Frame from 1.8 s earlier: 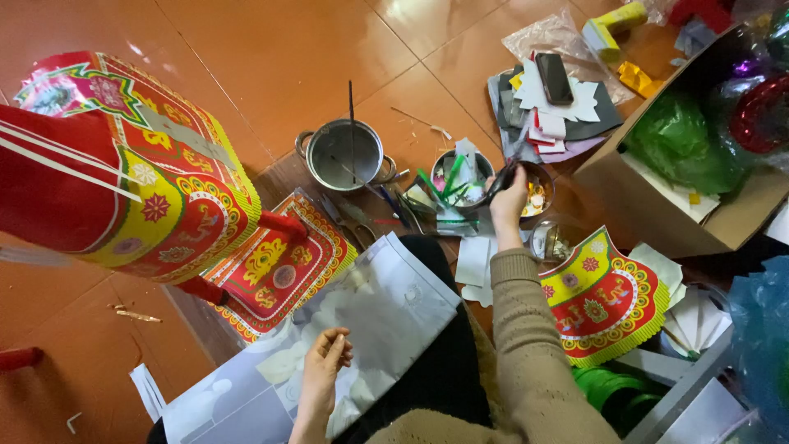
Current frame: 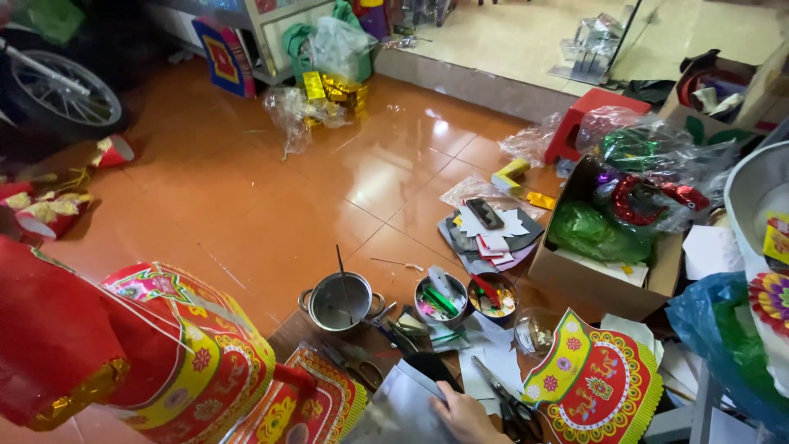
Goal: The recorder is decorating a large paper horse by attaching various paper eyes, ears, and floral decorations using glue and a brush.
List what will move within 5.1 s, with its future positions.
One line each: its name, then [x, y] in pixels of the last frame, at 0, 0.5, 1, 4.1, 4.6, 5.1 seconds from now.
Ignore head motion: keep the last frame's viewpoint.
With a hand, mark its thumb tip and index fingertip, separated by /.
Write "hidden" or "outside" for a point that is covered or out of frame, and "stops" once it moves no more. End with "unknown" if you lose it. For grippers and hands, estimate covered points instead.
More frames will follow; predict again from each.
green foil strip with white back: [441, 302] [441, 302] [441, 302] outside outside outside
large grey patterned paper sheet: [401, 413] outside stops
right hand: [429, 397]/[435, 388] [427, 339]/[426, 338] [439, 333]/[440, 335] [408, 418]/[409, 410] [409, 414]/[406, 406] [404, 403]/[399, 403]

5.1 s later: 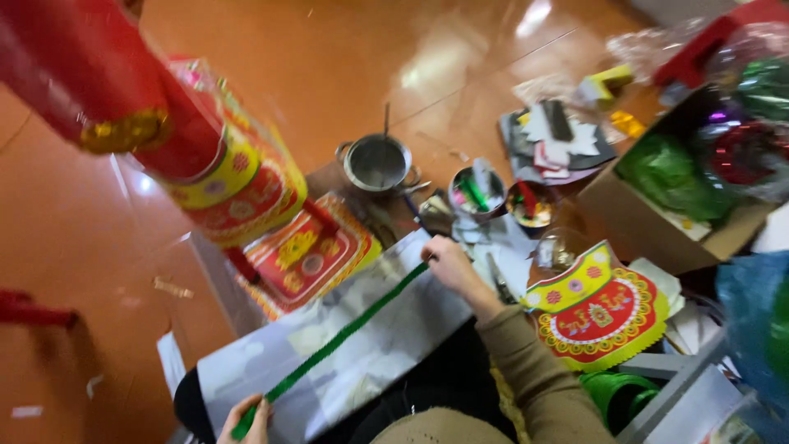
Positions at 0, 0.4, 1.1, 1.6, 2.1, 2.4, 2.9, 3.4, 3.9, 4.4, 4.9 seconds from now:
green foil strip with white back: [338, 340] [328, 349] [319, 344] [317, 319] [304, 333] [304, 321] [267, 373] [260, 393] [261, 397] [264, 402] [269, 400]
thin wooden glue brush: [396, 178] [396, 178] [382, 198] [384, 191] [393, 273] [361, 317] [342, 358] [334, 366] [335, 358] [336, 395] [338, 352]
left hand: [265, 405]/[260, 403] [266, 412]/[260, 408] [267, 408]/[264, 399] [321, 355]/[298, 338] [331, 321]/[330, 317] [308, 347]/[302, 336] [268, 408]/[258, 409] [265, 438]/[260, 433] outside outside outside
right hand: [430, 260]/[425, 259] [397, 199]/[399, 199] [377, 205]/[372, 193] [390, 224]/[379, 212] [397, 290]/[388, 286] [389, 328]/[377, 328] [369, 364]/[355, 366] [356, 373]/[342, 373] [357, 370]/[341, 365] [354, 393]/[343, 392] [355, 361]/[344, 359]

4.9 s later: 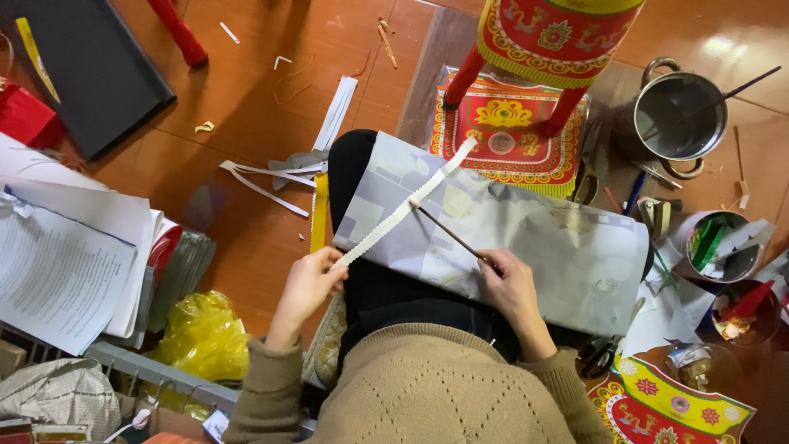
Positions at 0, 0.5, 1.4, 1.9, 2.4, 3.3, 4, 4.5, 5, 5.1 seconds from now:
green foil strip with white back: [397, 216] [403, 233] [472, 156] [521, 223] [488, 230] [549, 264] [547, 265] [540, 273] [526, 181] [512, 152]
thin wooden glue brush: [452, 236] [510, 193] [506, 237] [594, 155] [510, 246] [602, 300] [576, 230] [658, 160] [712, 140] [712, 140]
left hand: [345, 271]/[343, 264] [371, 279]/[373, 282] [461, 153]/[478, 147] [515, 237]/[527, 234] [464, 113]/[492, 108] [519, 173]/[532, 165] [529, 206]/[540, 163] [515, 193]/[523, 165] [439, 96]/[446, 95] [391, 54]/[399, 52]
right hand: [480, 264]/[474, 253] [525, 243]/[520, 220] [522, 283]/[523, 254] [542, 214]/[530, 216] [497, 285]/[493, 283] [605, 350]/[590, 343] [589, 283]/[588, 260] [664, 196]/[655, 188] [573, 256]/[550, 253] [612, 253]/[602, 237]

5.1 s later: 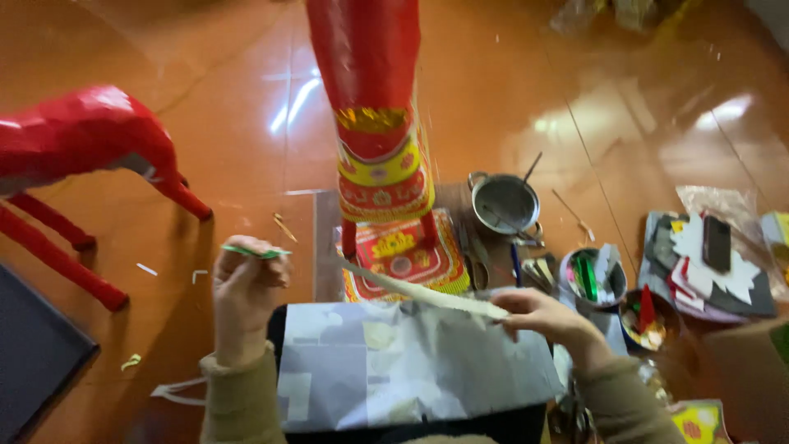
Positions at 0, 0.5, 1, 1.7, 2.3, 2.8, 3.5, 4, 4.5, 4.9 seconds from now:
green foil strip with white back: [382, 281] [360, 199] [344, 125] [369, 65] [396, 101] [394, 95] [388, 93] [377, 110] stops
white paper fringe strip: [253, 289] [253, 289] [253, 289] [253, 289] [253, 289] [253, 289] [253, 289] [253, 289] [253, 289] [250, 269]
left hand: [256, 255]/[262, 251] [136, 218]/[185, 212] [182, 167]/[169, 146] [198, 118]/[192, 109] [353, 85]/[352, 83] [359, 79]/[359, 78] [344, 91]/[353, 68] [327, 116]/[326, 98] [184, 339]/[185, 342] [259, 275]/[259, 271]
right hand: [499, 321]/[488, 311] [580, 197]/[577, 193] [618, 154]/[624, 144] [613, 109]/[637, 72] [438, 77]/[449, 46] [421, 81]/[431, 51] [434, 108]/[417, 94] [427, 157]/[423, 146] [443, 284]/[446, 269] [458, 289]/[462, 279]

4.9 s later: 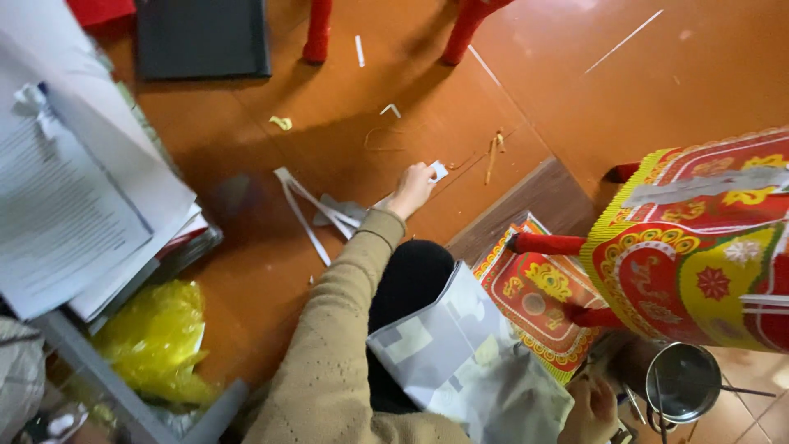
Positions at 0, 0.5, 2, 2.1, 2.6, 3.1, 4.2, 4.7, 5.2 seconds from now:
white paper fringe strip: [432, 174] [394, 194] [653, 408] [644, 380] [587, 366] [567, 318] [607, 391] [607, 360] [716, 325]
white paper fringe strip: hidden hidden [595, 344] [602, 344] [670, 331] [650, 318] [626, 351] [643, 339] [702, 369]
left hand: [430, 182]/[432, 178] [433, 173]/[437, 172] [669, 406]/[668, 389] [660, 383]/[662, 367] [587, 311]/[594, 304] [577, 311]/[586, 283] [643, 389]/[660, 363] [618, 369]/[637, 346] [774, 324]/outside
right hand: [585, 384]/[597, 379] [581, 381]/[589, 376] [670, 403]/[686, 406] [688, 403]/[705, 408] [704, 349]/[702, 344] [687, 329]/[681, 323] [689, 437]/[681, 423] [695, 415]/[691, 404] outside

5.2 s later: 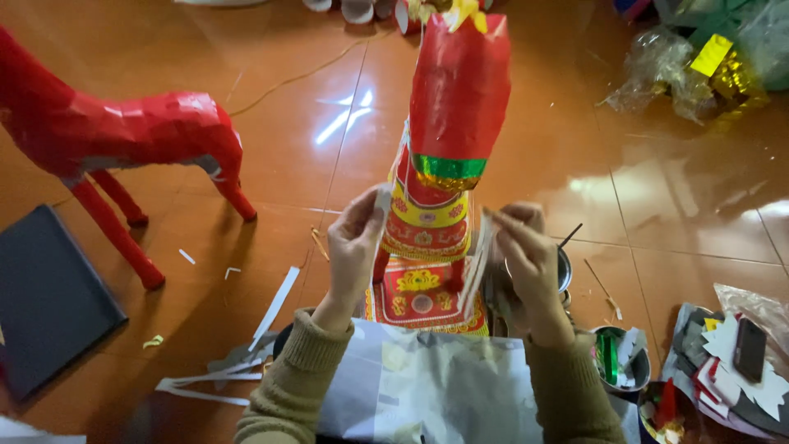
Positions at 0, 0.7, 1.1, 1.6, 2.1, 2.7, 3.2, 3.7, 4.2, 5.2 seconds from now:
white paper fringe strip: [378, 228] [413, 208] [413, 192] [419, 204] [416, 205] [391, 234] stops
white paper fringe strip: [476, 261] [466, 211] [468, 209] [465, 204] [464, 209] [384, 230] stops
left hand: [388, 210]/[386, 187] [410, 172]/[412, 137] [418, 179]/[417, 138] [409, 171]/[412, 132] [409, 170]/[416, 131] [420, 276]/[427, 270] outside/[519, 438] [459, 342]/[449, 345] [455, 338]/[446, 340] [471, 332]/[474, 327]
right hand: [498, 234]/[488, 214] [501, 168]/[497, 140] [500, 156]/[496, 135] [506, 154]/[504, 137] [502, 161]/[490, 141] [536, 311]/[543, 297] [637, 402]/[636, 400] [640, 399]/[642, 397] [671, 428]/[680, 438] [643, 398]/[646, 375]

